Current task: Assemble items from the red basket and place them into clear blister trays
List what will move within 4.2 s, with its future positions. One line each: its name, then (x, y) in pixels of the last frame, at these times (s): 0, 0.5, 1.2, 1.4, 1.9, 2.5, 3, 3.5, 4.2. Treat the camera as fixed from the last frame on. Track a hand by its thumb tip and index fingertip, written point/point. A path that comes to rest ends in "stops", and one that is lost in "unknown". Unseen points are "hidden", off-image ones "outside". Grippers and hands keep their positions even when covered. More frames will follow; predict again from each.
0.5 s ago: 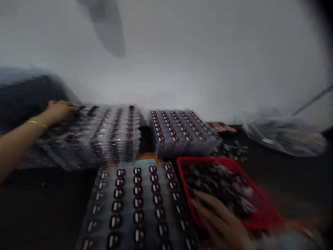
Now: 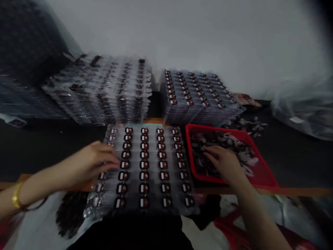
black housing with white label: (120, 203) (120, 203) (120, 202) (120, 203) (141, 168) (149, 153) (155, 152) (154, 152) (153, 155)
small black flex part with film tab: hidden hidden hidden hidden (192, 144) (152, 150) (158, 146) (156, 149) (152, 153)
left hand: (118, 165)/(119, 167) (117, 204)/(119, 203) (115, 195)/(116, 203) (114, 193)/(115, 201) (145, 170)/(139, 167) (152, 156)/(149, 149) (157, 155)/(156, 146) (157, 155)/(152, 147) (156, 167)/(154, 152)
right hand: (205, 152)/(202, 150) (209, 157)/(204, 155) (223, 160)/(216, 158) (203, 158)/(200, 153) (201, 151)/(198, 144) (159, 155)/(153, 149) (166, 149)/(158, 149) (164, 151)/(154, 151) (166, 163)/(152, 156)

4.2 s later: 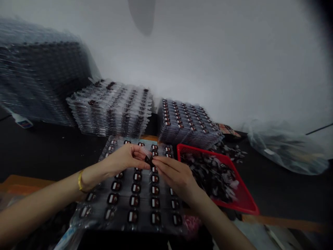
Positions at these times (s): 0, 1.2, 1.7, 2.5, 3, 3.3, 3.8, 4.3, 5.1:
black housing with white label: (149, 161) (136, 129) (107, 82) hidden hidden hidden hidden hidden hidden
black housing with white label: (113, 199) (113, 199) (113, 199) (113, 199) (113, 197) (115, 198) (137, 175) (147, 166) (151, 163)
small black flex part with film tab: (148, 159) (136, 129) (107, 82) hidden hidden hidden hidden hidden hidden
small black flex part with film tab: hidden hidden hidden hidden hidden hidden (196, 158) (152, 154) (155, 157)
left hand: (151, 170)/(150, 159) (129, 130)/(131, 127) (110, 87)/(109, 90) (113, 200)/(116, 198) (110, 192)/(113, 198) (112, 188)/(112, 195) (141, 173)/(136, 174) (152, 167)/(147, 162) (153, 163)/(150, 158)

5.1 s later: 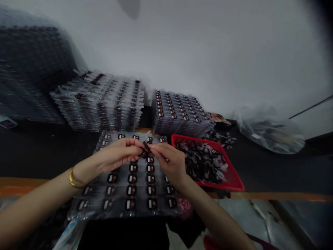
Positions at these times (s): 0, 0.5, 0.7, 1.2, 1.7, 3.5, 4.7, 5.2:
black housing with white label: (144, 153) (144, 151) (146, 150) (141, 153) (141, 156) (79, 75) hidden hidden
black housing with white label: (130, 204) (130, 204) (130, 204) (130, 204) (130, 204) hidden (129, 202) (135, 187)
small black flex part with film tab: (147, 147) (145, 148) (147, 147) (141, 152) (141, 155) (79, 75) hidden hidden
left hand: (145, 153)/(142, 148) (144, 151)/(142, 146) (144, 151)/(144, 145) (142, 150)/(142, 148) (143, 152)/(141, 151) (82, 74)/(82, 74) (127, 202)/(128, 203) (136, 197)/(132, 191)
right hand: (153, 149)/(144, 148) (153, 152)/(146, 151) (155, 153)/(147, 151) (151, 159)/(141, 154) (149, 163)/(140, 158) (186, 180)/(178, 168) (203, 169)/(195, 166) (197, 158)/(199, 158)

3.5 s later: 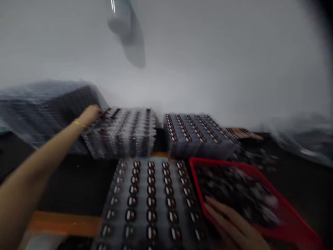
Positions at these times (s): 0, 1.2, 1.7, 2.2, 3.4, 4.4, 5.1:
black housing with white label: hidden outside (159, 234) (173, 208) (167, 209) (168, 220) (162, 213)
small black flex part with film tab: hidden hidden (227, 189) (173, 194) (169, 198) (168, 209) (160, 203)
left hand: (105, 112)/(104, 112) outside (158, 245)/(152, 234) (176, 209)/(170, 195) (171, 215)/(166, 200) (172, 228)/(166, 205) (169, 223)/(164, 201)
right hand: (219, 224)/(204, 205) (239, 205)/(227, 200) (226, 190)/(229, 190) (174, 201)/(175, 193) (176, 201)/(169, 203) (180, 217)/(170, 220) (174, 220)/(166, 213)

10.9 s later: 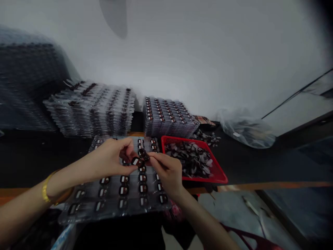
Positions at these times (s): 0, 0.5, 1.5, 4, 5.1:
left hand: (136, 167)/(126, 157) (136, 168)/(125, 157) (137, 167)/(127, 157) (128, 166)/(125, 168) (162, 194)/(162, 197)
right hand: (150, 157)/(144, 155) (149, 160)/(140, 160) (150, 162)/(141, 162) (189, 171)/(184, 166) (192, 163)/(187, 162)

